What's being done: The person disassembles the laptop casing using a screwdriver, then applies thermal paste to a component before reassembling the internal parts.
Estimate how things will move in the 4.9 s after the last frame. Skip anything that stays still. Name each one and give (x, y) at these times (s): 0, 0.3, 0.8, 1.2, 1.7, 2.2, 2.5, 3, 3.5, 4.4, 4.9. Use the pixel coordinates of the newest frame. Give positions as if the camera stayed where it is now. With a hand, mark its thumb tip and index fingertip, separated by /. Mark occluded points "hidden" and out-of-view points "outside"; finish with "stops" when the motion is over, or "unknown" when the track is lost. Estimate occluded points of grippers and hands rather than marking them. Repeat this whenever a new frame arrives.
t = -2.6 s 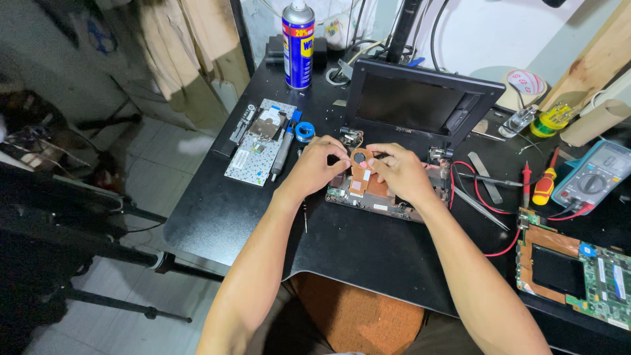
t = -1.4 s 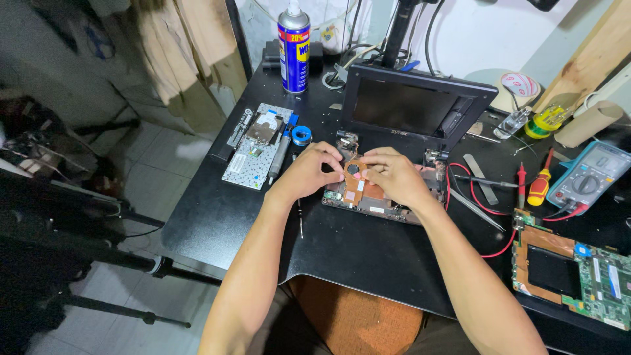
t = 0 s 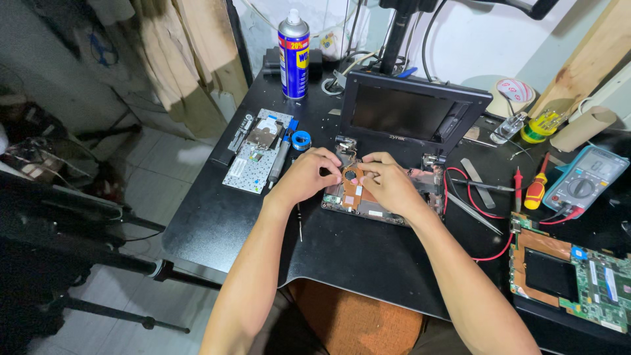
silver precision screwdriver: (299, 213) (299, 213) (299, 213) (299, 213) (299, 213) (299, 213) (299, 213) (299, 213) (281, 196) (302, 179) (345, 140)
left hand: (338, 181)/(339, 176) (337, 179)/(338, 174) (337, 180)/(339, 175) (337, 180)/(338, 176) (338, 180)/(338, 177) (338, 181)/(338, 177) (338, 176)/(338, 171) (288, 131)/(288, 127) (302, 158)/(297, 152) (308, 127)/(298, 126) (306, 132)/(308, 126)
right hand: (365, 177)/(358, 166) (367, 185)/(359, 170) (365, 185)/(357, 168) (366, 187)/(358, 168) (367, 185)/(358, 168) (367, 185)/(358, 168) (367, 184)/(359, 169) (359, 173)/(353, 162) (347, 173)/(343, 158) (319, 192)/(320, 175) (358, 149)/(377, 119)

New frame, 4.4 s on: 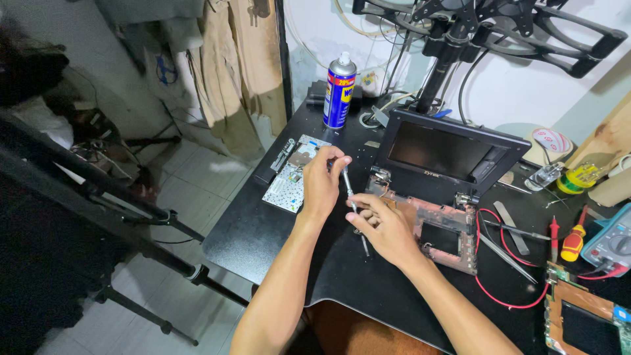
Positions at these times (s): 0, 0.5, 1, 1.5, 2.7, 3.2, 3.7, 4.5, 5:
silver precision screwdriver: (353, 205) (395, 175) (370, 166) (367, 170) (428, 171) (451, 180) (467, 178) stops
left hand: (348, 157)/(340, 155) (345, 161)/(348, 156) (343, 169)/(346, 163) (341, 168)/(345, 161) (377, 198)/(377, 188) (383, 185)/(385, 175) (388, 191)/(392, 186) (388, 193)/(385, 186) (386, 190)/(383, 182)
right hand: (352, 219)/(353, 202) (394, 183)/(414, 156) (375, 170)/(381, 167) (370, 175)/(378, 172) (418, 177)/(423, 171) (440, 178)/(448, 166) (441, 178)/(449, 167) (443, 180)/(490, 167) (442, 179)/(497, 164)

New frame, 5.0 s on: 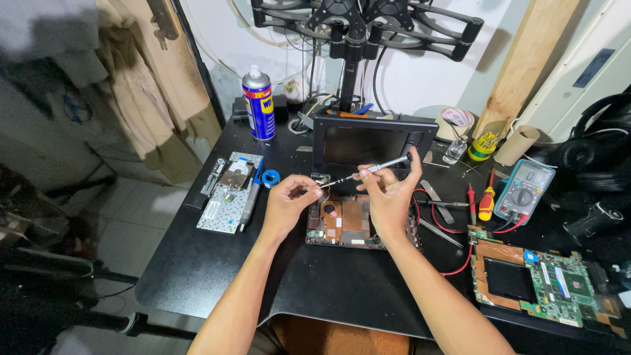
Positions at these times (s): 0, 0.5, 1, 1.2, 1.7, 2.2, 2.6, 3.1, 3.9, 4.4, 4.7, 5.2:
silver precision screwdriver: (365, 172) (364, 171) (364, 172) (366, 173) (341, 187) (338, 189) (339, 188) (335, 189) (322, 188) (326, 190) (324, 191) (322, 186)
left hand: (319, 193)/(316, 186) (316, 190)/(314, 185) (318, 195)/(314, 181) (310, 190)/(307, 182) (316, 208)/(318, 202) stops
right hand: (365, 173)/(409, 149) (363, 172)/(409, 147) (365, 175)/(412, 147) (364, 178)/(404, 146) (339, 197)/(362, 163) (336, 198)/(358, 165) (338, 198)/(359, 166) (337, 192)/(351, 164) (326, 192)/(332, 160) (320, 192)/(336, 160) (318, 191)/(332, 159) (324, 193)/(331, 159)

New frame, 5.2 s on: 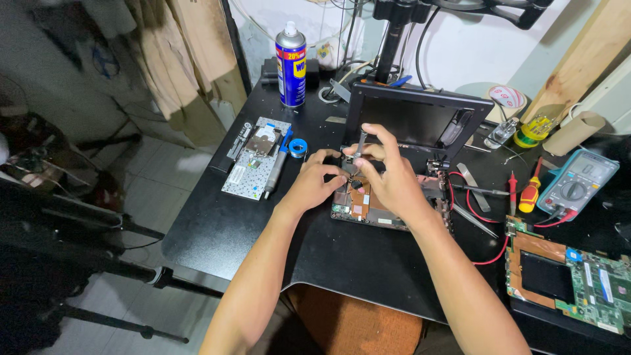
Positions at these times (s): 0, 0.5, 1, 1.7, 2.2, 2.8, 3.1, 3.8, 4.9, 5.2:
silver precision screwdriver: (357, 158) (357, 157) (357, 157) (358, 156) (353, 150) (349, 155) (348, 155) (382, 146) (393, 152) (393, 153)
left hand: (345, 181)/(347, 177) (345, 181)/(346, 178) (345, 181)/(346, 177) (342, 179)/(340, 167) (322, 159)/(324, 155) (321, 159)/(323, 155) (322, 159)/(324, 154) (327, 157)/(325, 143) (343, 166)/(341, 157) (343, 165)/(340, 161)
right hand: (358, 165)/(370, 129) (354, 164)/(368, 125) (350, 162)/(367, 124) (352, 165)/(372, 128) (349, 154)/(346, 146) (343, 158)/(341, 148) (343, 157)/(340, 147) (393, 143)/(418, 128) (406, 146)/(427, 134) (404, 146)/(425, 135)

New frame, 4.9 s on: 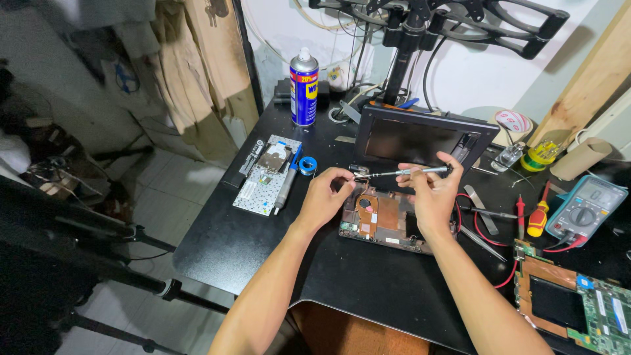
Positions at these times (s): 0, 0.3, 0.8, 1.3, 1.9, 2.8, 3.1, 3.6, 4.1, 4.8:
left hand: (353, 184)/(351, 176) (353, 183)/(350, 179) (354, 185)/(350, 182) (355, 190)/(350, 187) (357, 193)/(356, 187) stops
right hand: (416, 167)/(436, 156) (414, 167)/(434, 157) (414, 167)/(435, 156) (399, 175)/(437, 148) (401, 177)/(439, 144) (407, 175)/(432, 144) (406, 175)/(431, 144) (388, 174)/(404, 138) (380, 170)/(402, 135) (383, 174)/(408, 136)

